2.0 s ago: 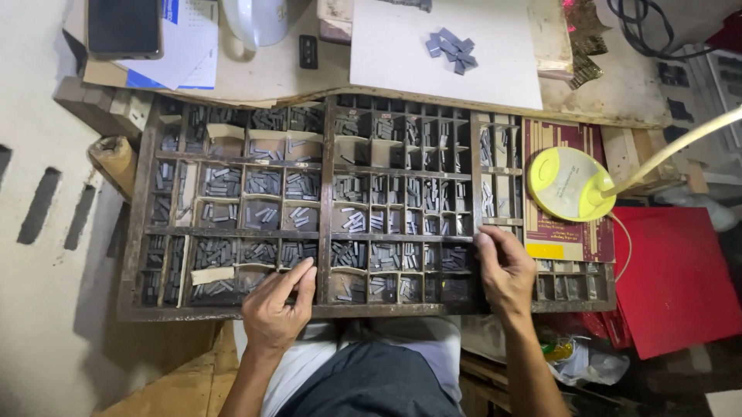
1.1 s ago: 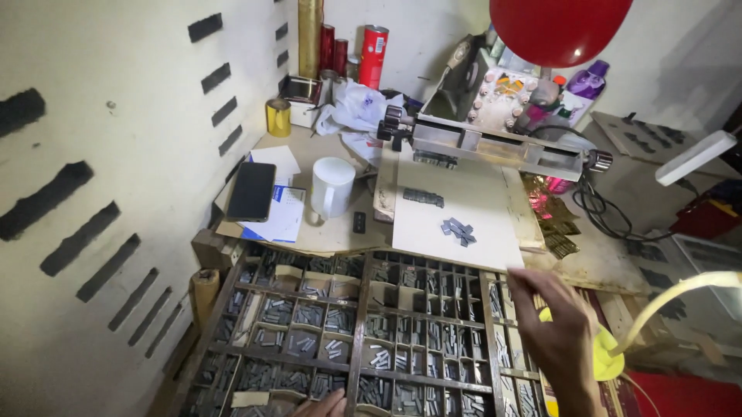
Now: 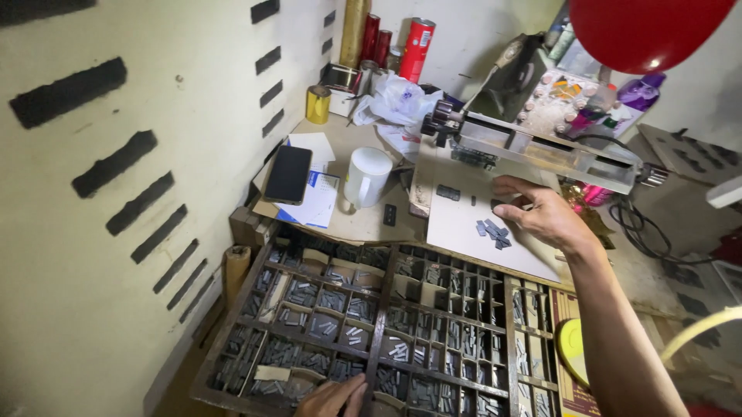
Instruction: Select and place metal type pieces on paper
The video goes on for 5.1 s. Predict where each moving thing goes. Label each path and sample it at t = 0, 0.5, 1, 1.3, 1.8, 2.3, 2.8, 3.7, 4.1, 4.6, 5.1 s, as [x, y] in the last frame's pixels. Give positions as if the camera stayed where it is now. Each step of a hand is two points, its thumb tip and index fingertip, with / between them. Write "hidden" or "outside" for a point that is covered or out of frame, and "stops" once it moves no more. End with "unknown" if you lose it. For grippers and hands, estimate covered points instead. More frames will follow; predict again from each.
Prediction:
short row of metal type: [496, 204] [459, 276] [421, 349] [399, 392] [389, 401] [388, 403] [392, 411] [366, 374] [366, 370] [372, 374] [375, 379]
left hand: [365, 391]/[366, 375] [367, 390]/[371, 373] [390, 384]/[395, 357] [380, 414]/[387, 403] [386, 406]/[391, 383] [382, 405]/[390, 383] [389, 416]/[396, 392] [375, 375]/[375, 354] [377, 365]/[379, 355] [374, 373]/[380, 360] [376, 382]/[378, 360]
right hand: [495, 210]/[492, 184] [502, 211]/[508, 222] [401, 382]/[397, 375] [402, 409]/[402, 390] [396, 410]/[393, 388] [392, 405]/[391, 393] [403, 402]/[403, 395] [468, 322]/[471, 318] [462, 325]/[464, 323] [462, 312]/[465, 312] [466, 324]/[470, 315]

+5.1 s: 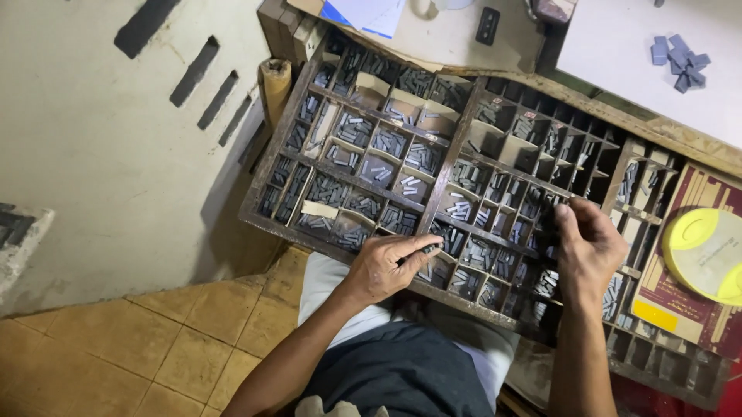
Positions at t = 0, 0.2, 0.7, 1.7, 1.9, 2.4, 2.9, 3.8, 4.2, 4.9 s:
short row of metal type: [429, 248] [430, 249] [431, 249] [430, 245] [421, 240] [390, 214] [395, 217] [405, 225] [358, 206] [395, 251]
left hand: [432, 256]/[439, 235] [430, 249]/[440, 238] [431, 250]/[442, 236] [433, 251]/[439, 233] [427, 243]/[432, 229] [393, 217]/[395, 198] [389, 221]/[398, 204] [400, 226]/[409, 213] [369, 208]/[371, 193] [390, 259]/[401, 239]
right hand: [562, 210]/[570, 198] [513, 236]/[537, 214] [474, 260]/[502, 232] [469, 257]/[482, 239] [442, 216]/[443, 205] [377, 69]/[380, 67] [379, 103]/[361, 80] [420, 227]/[417, 207] [453, 219]/[455, 209] [403, 262]/[401, 245]

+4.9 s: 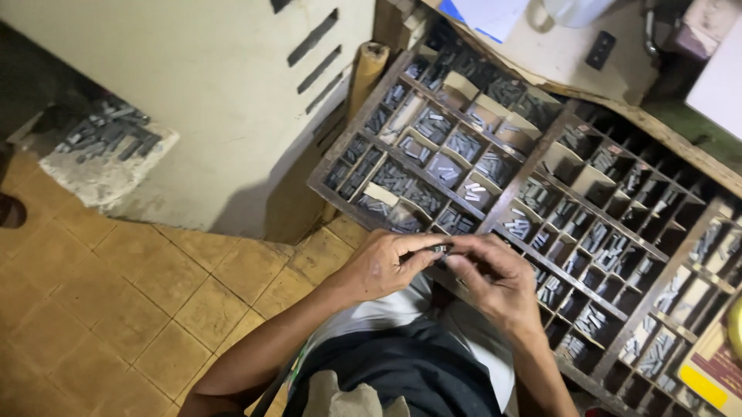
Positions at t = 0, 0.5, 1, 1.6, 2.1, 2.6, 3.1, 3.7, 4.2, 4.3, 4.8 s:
short row of metal type: [439, 249] [436, 251] [436, 249] [436, 243] [427, 239] [430, 237] [428, 237] [434, 241] [435, 242] [436, 242] [440, 247]
right hand: [445, 262]/[447, 244] [433, 258]/[437, 245] [516, 285]/[515, 279] [650, 293]/[657, 283] [628, 314]/[680, 300] [615, 312]/[670, 304] [578, 287]/[613, 267] [505, 119]/[498, 123] [515, 146]/[505, 149] [478, 201]/[477, 200] [438, 255]/[442, 236]

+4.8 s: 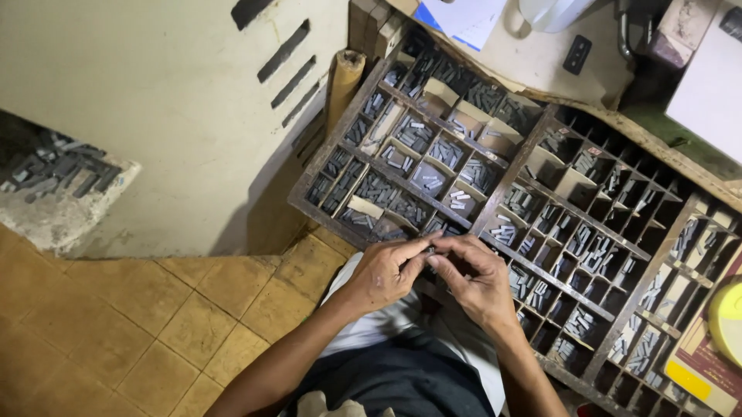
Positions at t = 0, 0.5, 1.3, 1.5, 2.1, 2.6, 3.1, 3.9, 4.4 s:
short row of metal type: [429, 250] [446, 250] hidden hidden hidden hidden hidden hidden hidden
left hand: [425, 252]/[435, 231] [436, 265]/[448, 232] [436, 240]/[450, 227] [474, 269]/[496, 264] [484, 263]/[481, 249] [473, 268]/[484, 253] [446, 260]/[455, 251] [442, 261]/[443, 247] [440, 259]/[445, 247]
right hand: [427, 259]/[430, 240] [455, 256]/[458, 250] [527, 279]/[531, 270] [538, 286]/[546, 278] [535, 288]/[559, 272] [524, 281]/[523, 273] [499, 187]/[502, 169] outside outside

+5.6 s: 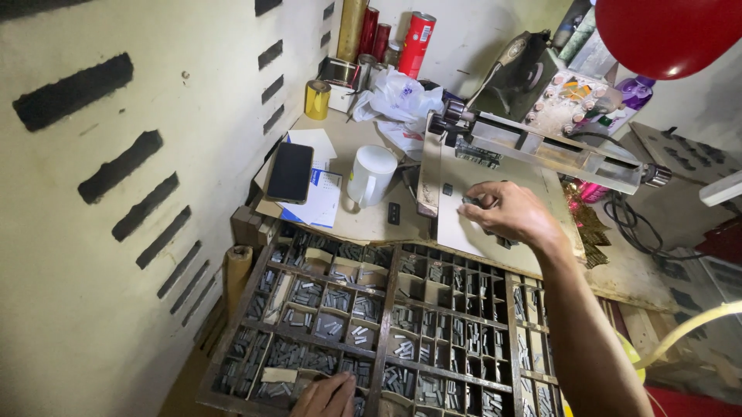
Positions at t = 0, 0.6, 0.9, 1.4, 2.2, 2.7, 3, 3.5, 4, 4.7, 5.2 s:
dark block of metal type: [471, 200] [417, 285] [395, 319] [356, 379] [335, 397] [336, 394] [328, 391] [316, 386] [325, 391] [330, 396] [333, 396]
left hand: [354, 405]/[357, 381] [386, 412]/[374, 362] [359, 406]/[373, 382] [359, 390]/[365, 374] [343, 414]/[350, 405] [345, 408]/[349, 398] [336, 403]/[345, 391] [326, 395]/[332, 377] [333, 403]/[338, 382] [334, 405]/[343, 385] [341, 408]/[347, 387]
right hand: [459, 211]/[468, 196] [375, 381]/[375, 350] [379, 406]/[376, 374] [363, 403]/[365, 381] [414, 383]/[412, 374] [397, 366]/[401, 345] [369, 377]/[374, 350] [348, 380]/[345, 371] [336, 408]/[334, 391] [340, 411]/[341, 396] [346, 412]/[348, 400]

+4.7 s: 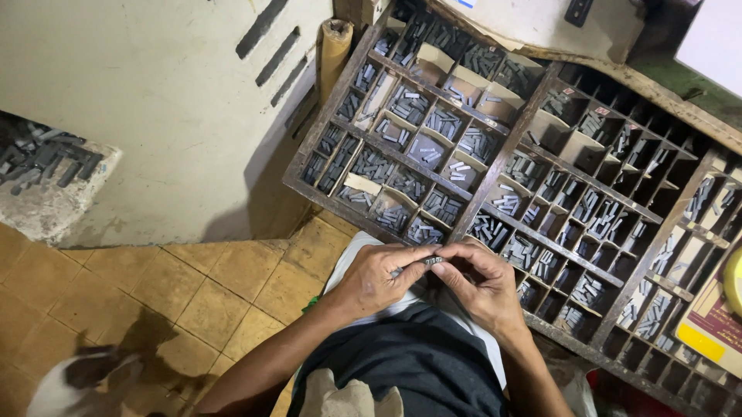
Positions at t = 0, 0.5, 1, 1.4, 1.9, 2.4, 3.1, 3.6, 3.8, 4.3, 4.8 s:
dark block of metal type: [431, 261] [433, 261] [433, 255] [414, 245] [420, 236] [415, 232] [407, 227] [397, 216] [412, 217] [481, 276] [463, 264]
left hand: [427, 260]/[442, 243] [433, 264]/[445, 246] [438, 259]/[446, 241] [427, 251]/[432, 245] [424, 244]/[429, 227] [419, 239]/[428, 227] [412, 236]/[419, 216] [412, 224]/[414, 202] [418, 235]/[422, 215] [466, 285]/[482, 261] [459, 276]/[471, 254]
right hand: [431, 266]/[436, 253] [437, 268]/[442, 259] [435, 267]/[442, 258] [503, 254]/[503, 251] [612, 260]/[618, 249] [615, 245]/[610, 240] [619, 232]/[620, 218] [564, 287]/[581, 270] [558, 286]/[557, 270] [496, 290]/[488, 275] [609, 155]/[606, 146]

